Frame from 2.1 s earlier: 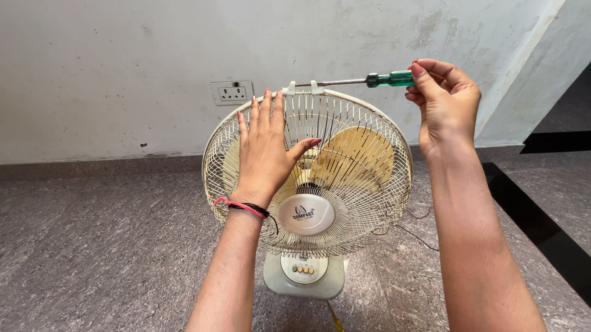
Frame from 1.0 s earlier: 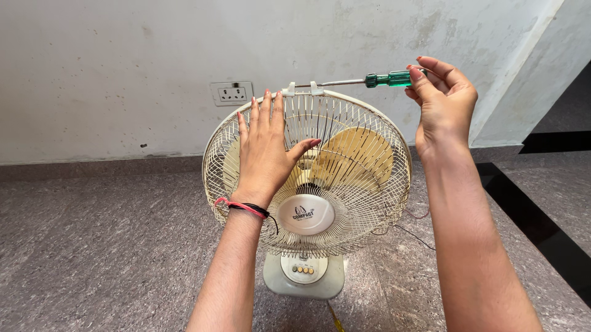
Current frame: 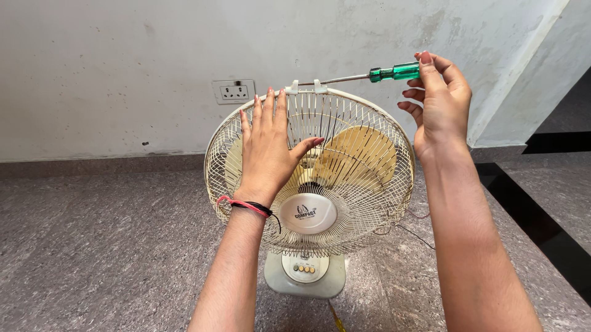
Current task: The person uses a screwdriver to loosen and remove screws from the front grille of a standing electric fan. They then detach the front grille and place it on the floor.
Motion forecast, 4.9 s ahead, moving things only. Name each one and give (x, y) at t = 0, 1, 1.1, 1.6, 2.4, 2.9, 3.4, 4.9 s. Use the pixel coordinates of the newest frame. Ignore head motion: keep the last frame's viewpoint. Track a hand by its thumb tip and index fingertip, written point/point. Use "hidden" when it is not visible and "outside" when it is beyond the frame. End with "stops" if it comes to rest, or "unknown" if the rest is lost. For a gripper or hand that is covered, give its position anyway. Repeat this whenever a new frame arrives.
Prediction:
green-handled screwdriver: (378, 75) (378, 77) (377, 77) (378, 78) (388, 81) stops
left hand: (323, 142)/(278, 91) (322, 141)/(278, 91) (323, 141)/(277, 91) (322, 141)/(278, 91) (322, 151)/(274, 90) (320, 154)/(270, 93) (315, 153)/(267, 89) (315, 152)/(267, 91)
right hand: (425, 56)/(416, 60) (421, 60)/(416, 55) (421, 64)/(417, 53) (417, 70)/(417, 56) (430, 72)/(429, 62) stops

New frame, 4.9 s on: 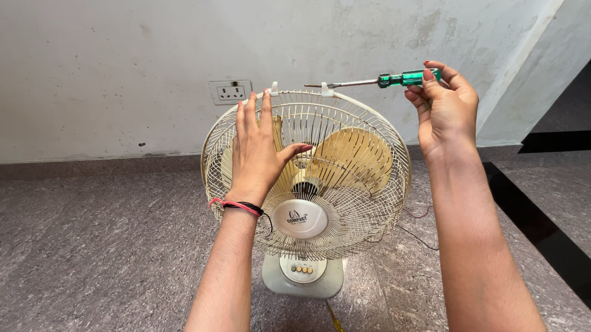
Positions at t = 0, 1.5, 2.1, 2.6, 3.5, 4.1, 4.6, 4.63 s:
white wire front fan grille: (301, 194) (301, 194) (301, 194) (301, 194) (300, 194) (306, 201) (318, 209) (318, 209)
white plastic grille retaining ring: (401, 138) (403, 139) (415, 189) stops
left hand: (312, 152)/(263, 91) (311, 151)/(265, 91) (310, 151)/(271, 103) (310, 149)/(270, 106) (311, 149)/(271, 105) (311, 160)/(274, 109) (326, 181)/(288, 143) (327, 182)/(289, 144)

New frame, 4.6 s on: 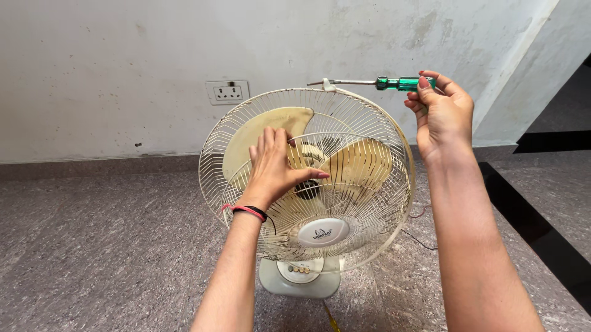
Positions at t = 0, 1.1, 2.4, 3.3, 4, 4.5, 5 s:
green-handled screwdriver: (384, 83) (385, 84) (386, 81) (391, 84) (392, 84) (381, 94) (377, 103)
white plastic grille retaining ring: (413, 189) (413, 189) (413, 195) (401, 209) (376, 255) stops
right hand: (422, 80)/(422, 74) (422, 83)/(421, 75) (424, 78)/(425, 69) (427, 77)/(430, 71) (429, 71)/(433, 66) (415, 75)/(417, 70) (407, 79)/(409, 73)

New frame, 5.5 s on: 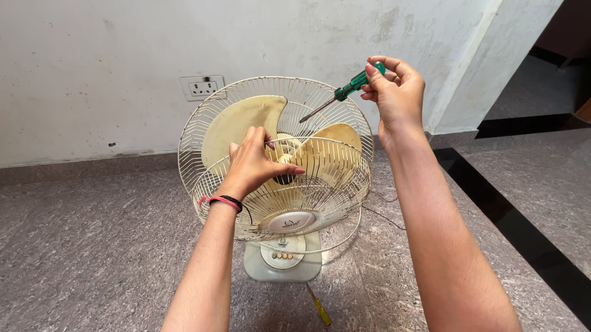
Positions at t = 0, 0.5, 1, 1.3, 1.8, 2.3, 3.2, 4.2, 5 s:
green-handled screwdriver: (344, 92) (343, 98) (343, 100) (337, 104) (338, 109) (344, 111) (380, 112) (379, 116) (397, 129)
left hand: (302, 177)/(270, 145) (303, 179)/(272, 149) (304, 186)/(276, 153) (305, 187)/(277, 155) (306, 188)/(278, 157) (306, 186)/(282, 153) (309, 193)/(289, 155) (317, 190)/(296, 153) (331, 187)/(308, 159)
right hand: (368, 65)/(369, 60) (365, 69)/(367, 64) (365, 72)/(366, 67) (357, 76)/(358, 70) (353, 79)/(353, 74) (359, 81)/(358, 77) (400, 79)/(399, 77) (399, 85)/(399, 85) (418, 105)/(420, 105)

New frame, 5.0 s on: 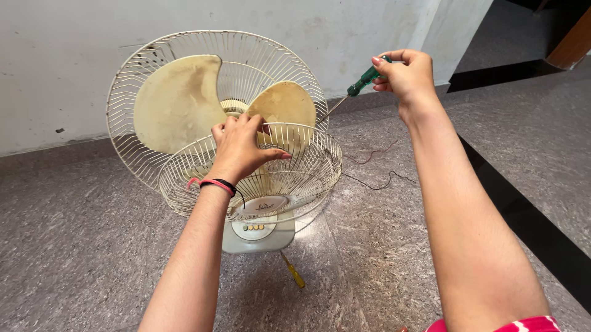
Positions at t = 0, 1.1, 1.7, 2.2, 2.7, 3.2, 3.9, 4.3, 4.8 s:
green-handled screwdriver: (356, 89) (377, 148) (371, 140) (372, 143) (373, 145) (373, 160) (363, 176) (360, 194) (361, 213)
white wire front fan grille: (255, 179) (261, 174) (262, 171) (268, 167) (268, 170) (278, 170) (280, 178) (284, 177) (287, 174)
left hand: (289, 160)/(263, 132) (294, 156)/(269, 130) (293, 156)/(270, 124) (298, 154)/(275, 119) (297, 158)/(273, 126) (298, 161)/(275, 125) (296, 175)/(275, 141) (299, 178)/(278, 140) (302, 179)/(282, 140)
right hand: (375, 59)/(378, 60) (400, 140)/(398, 140) (392, 130)/(391, 137) (394, 135)/(392, 142) (396, 140)/(393, 148) (394, 161)/(390, 164) (376, 187)/(372, 185) (372, 202)/(370, 200) (375, 219)/(371, 217)

